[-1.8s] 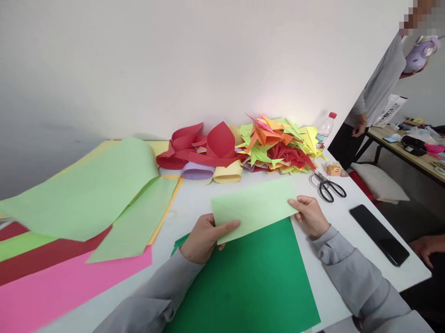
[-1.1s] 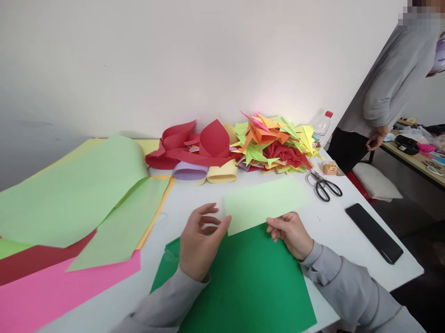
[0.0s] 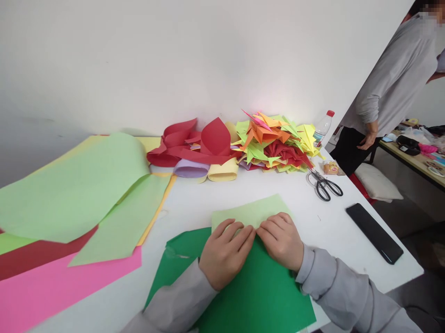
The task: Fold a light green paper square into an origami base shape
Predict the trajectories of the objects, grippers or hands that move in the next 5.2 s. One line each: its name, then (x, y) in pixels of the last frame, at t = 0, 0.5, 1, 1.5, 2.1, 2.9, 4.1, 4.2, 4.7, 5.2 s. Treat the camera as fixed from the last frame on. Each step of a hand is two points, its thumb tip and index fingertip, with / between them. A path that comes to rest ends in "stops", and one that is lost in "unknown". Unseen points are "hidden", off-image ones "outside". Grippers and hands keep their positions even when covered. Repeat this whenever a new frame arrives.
light green rectangular paper: (252, 214) (247, 207) (246, 207) (249, 211) (261, 205) (244, 212) (250, 202) (250, 202) (248, 200) (251, 220)
left hand: (250, 236)/(258, 235) (240, 224)/(246, 228) (236, 223)/(245, 224) (249, 232)/(257, 229) (236, 220)/(241, 222) (246, 231)/(254, 230) (218, 215)/(230, 213) (216, 213)/(226, 212) (209, 208)/(211, 210) (205, 203)/(207, 205)
right hand: (259, 231)/(257, 233) (277, 215)/(272, 216) (272, 217)/(269, 209) (260, 229)/(258, 230) (277, 213)/(270, 214) (264, 226)/(259, 225) (284, 206)/(280, 204) (284, 206)/(280, 203) (288, 202)/(286, 203) (295, 197)/(291, 201)

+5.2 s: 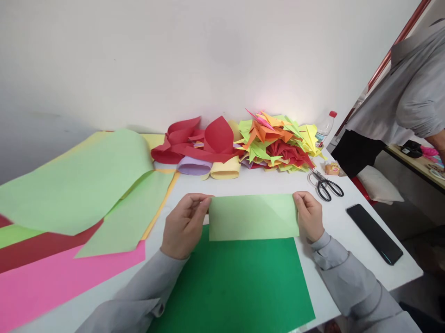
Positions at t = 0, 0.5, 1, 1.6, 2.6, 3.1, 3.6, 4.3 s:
light green rectangular paper: (253, 217) (256, 219) (258, 226) (252, 194) (245, 208) (243, 207) (236, 205) (241, 209)
left hand: (208, 199)/(210, 201) (221, 205)/(218, 200) (230, 214)/(228, 197) (212, 204)/(217, 200) (252, 229)/(257, 232) (250, 227)/(256, 231) (242, 220)/(247, 224) (254, 229)/(262, 231)
right hand: (296, 196)/(292, 200) (291, 198)/(288, 202) (297, 199)/(291, 198) (288, 203)/(285, 201) (259, 229)/(253, 231) (265, 226)/(260, 226) (282, 208)/(276, 207) (263, 225)/(256, 229)

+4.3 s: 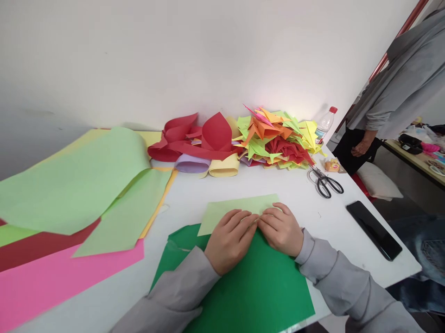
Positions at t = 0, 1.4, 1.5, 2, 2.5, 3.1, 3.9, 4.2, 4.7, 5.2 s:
light green rectangular paper: (241, 206) (257, 201) stops
left hand: (254, 227)/(262, 228) (232, 210)/(236, 214) (230, 210)/(235, 213) (226, 208)/(230, 210) (222, 206)/(227, 209) (219, 206)/(226, 208) (218, 204)/(221, 209) (217, 204)/(222, 209) (221, 204)/(224, 209) (227, 209)/(234, 200)
right hand: (263, 223)/(255, 226) (274, 213)/(268, 214) (275, 213)/(269, 213) (275, 213)/(269, 213) (276, 212)/(271, 212) (277, 211)/(270, 211) (274, 212)/(268, 211) (276, 212)/(268, 210) (278, 210)/(271, 209) (279, 208)/(272, 207)

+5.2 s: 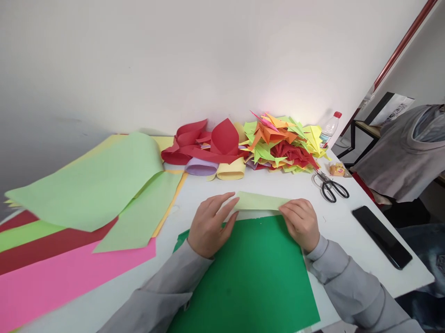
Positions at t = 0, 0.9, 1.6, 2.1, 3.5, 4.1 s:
light green rectangular paper: (260, 202) (260, 203) (254, 216) (255, 214) (256, 213) (259, 206)
left hand: (234, 211)/(240, 203) (232, 210)/(238, 210) (227, 200)/(226, 202) (232, 203)/(231, 207) (240, 209)/(240, 205) (236, 212)/(240, 212)
right hand: (284, 211)/(277, 210) (284, 210)/(279, 209) (290, 199)/(292, 202) (293, 198)/(294, 199) (275, 218)/(266, 215) (287, 209)/(278, 205)

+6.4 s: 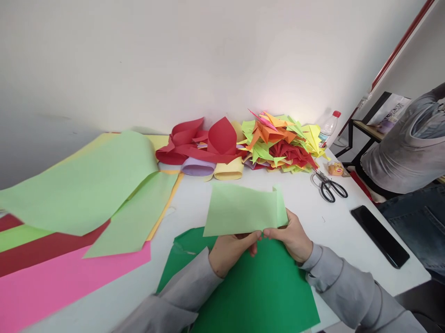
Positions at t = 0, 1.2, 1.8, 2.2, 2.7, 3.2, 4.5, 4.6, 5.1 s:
light green rectangular paper: (246, 210) (267, 194) (265, 198) (273, 197) (258, 212) (247, 204) (246, 214) (246, 212) (253, 209)
left hand: (265, 232)/(259, 243) (241, 219)/(235, 221) (248, 223)/(243, 227) (246, 221)/(241, 225) (265, 234)/(260, 254) (251, 225)/(246, 235) (262, 229)/(254, 253) (261, 228)/(252, 255) (265, 228)/(251, 256)
right hand: (264, 233)/(267, 216) (282, 216)/(287, 205) (291, 207)/(293, 209) (276, 211)/(277, 224) (263, 233)/(265, 243) (275, 218)/(281, 227) (268, 221)/(271, 233) (266, 219)/(269, 235) (263, 229)/(264, 236)

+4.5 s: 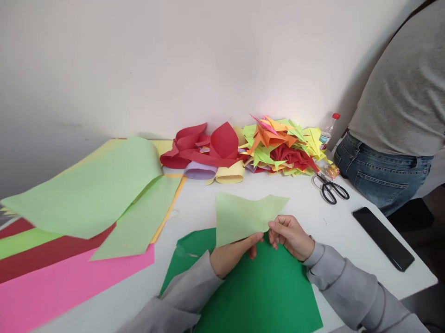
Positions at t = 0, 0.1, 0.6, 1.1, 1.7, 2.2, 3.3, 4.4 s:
light green rectangular paper: (248, 216) (247, 215) (255, 211) (267, 200) (278, 190) (277, 194) (263, 233) (261, 233)
left hand: (263, 231)/(255, 256) (262, 231)/(253, 258) (266, 230)/(252, 258) (256, 226)/(251, 234) (244, 219)/(240, 222) (235, 204)/(244, 215) (247, 226)/(251, 213) (251, 227)/(250, 218)
right hand: (269, 223)/(273, 236) (267, 222)/(270, 237) (264, 232)/(266, 238) (270, 222)/(274, 233) (281, 211)/(284, 215) (280, 216)/(283, 220) (276, 223)/(269, 217) (276, 225)/(273, 213)

